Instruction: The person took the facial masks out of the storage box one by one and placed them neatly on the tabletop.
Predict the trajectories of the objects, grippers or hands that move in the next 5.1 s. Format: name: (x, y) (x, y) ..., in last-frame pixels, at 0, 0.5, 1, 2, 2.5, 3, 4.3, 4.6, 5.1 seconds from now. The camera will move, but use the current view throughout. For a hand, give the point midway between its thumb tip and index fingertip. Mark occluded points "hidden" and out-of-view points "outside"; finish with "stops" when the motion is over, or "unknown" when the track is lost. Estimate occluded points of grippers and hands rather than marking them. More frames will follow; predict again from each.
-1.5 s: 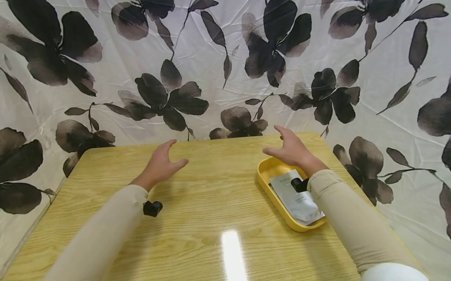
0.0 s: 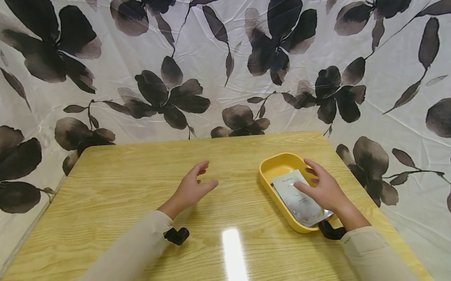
left hand: (207, 170) (211, 175) (214, 178) (217, 179) (224, 178) (240, 175) (266, 174) (273, 177) (275, 179)
right hand: (291, 170) (296, 182) (307, 186) (320, 193) (317, 194) (316, 196) (316, 202) stops

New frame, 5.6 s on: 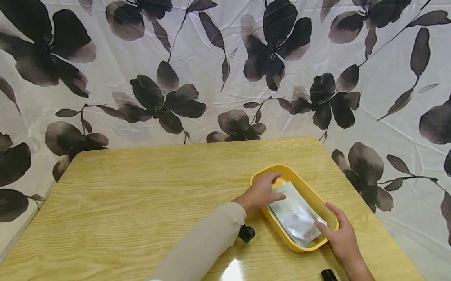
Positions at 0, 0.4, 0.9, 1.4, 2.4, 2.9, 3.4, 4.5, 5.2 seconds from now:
silver-white facial mask packet: (295, 213) (295, 213) (295, 213) (295, 213) (296, 215) (293, 212) (294, 211) (287, 199) (261, 179)
left hand: (276, 185) (278, 188) (280, 189) (277, 190) (278, 193) (282, 195) (288, 204) (274, 190) (247, 171)

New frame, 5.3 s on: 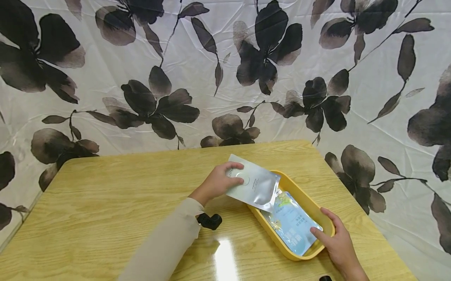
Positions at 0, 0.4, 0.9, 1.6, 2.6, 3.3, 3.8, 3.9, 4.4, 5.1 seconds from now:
silver-white facial mask packet: (251, 183) (238, 177) (223, 168) (210, 171) (210, 166) stops
left hand: (238, 174) (223, 168) (210, 160) (198, 165) (198, 161) (199, 161) (200, 160) (199, 160) (197, 158) (200, 156)

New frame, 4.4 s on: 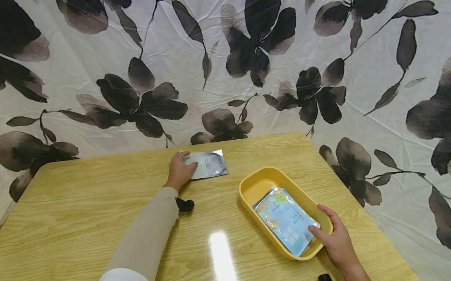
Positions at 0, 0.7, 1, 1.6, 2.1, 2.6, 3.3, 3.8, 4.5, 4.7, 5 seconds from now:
left hand: (188, 157) (191, 154) (207, 152) (245, 163) (271, 180) (271, 191) (268, 195) stops

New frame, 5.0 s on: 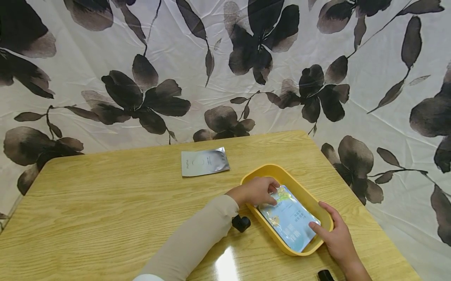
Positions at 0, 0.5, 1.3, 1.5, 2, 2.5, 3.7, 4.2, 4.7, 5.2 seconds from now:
light blue facial mask packet with yellow-green print: (288, 217) (288, 217) (288, 218) (288, 218) (285, 215) (277, 200) (211, 165) (185, 159) (166, 160) (161, 163)
left hand: (271, 195) (272, 196) (277, 201) (276, 204) (276, 203) (267, 189) (198, 157) (172, 152) (152, 154) (147, 157)

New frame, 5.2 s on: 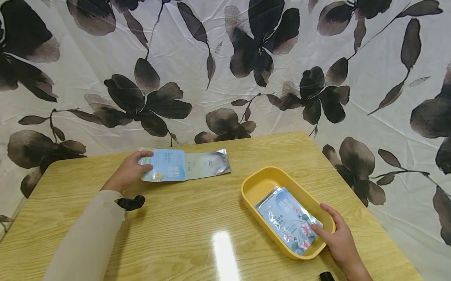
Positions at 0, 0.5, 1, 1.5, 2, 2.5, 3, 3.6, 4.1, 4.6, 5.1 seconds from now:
left hand: (149, 159) (150, 161) (149, 162) (148, 162) (144, 162) (142, 161) (155, 156) (201, 159) (242, 171) (268, 184) (282, 192)

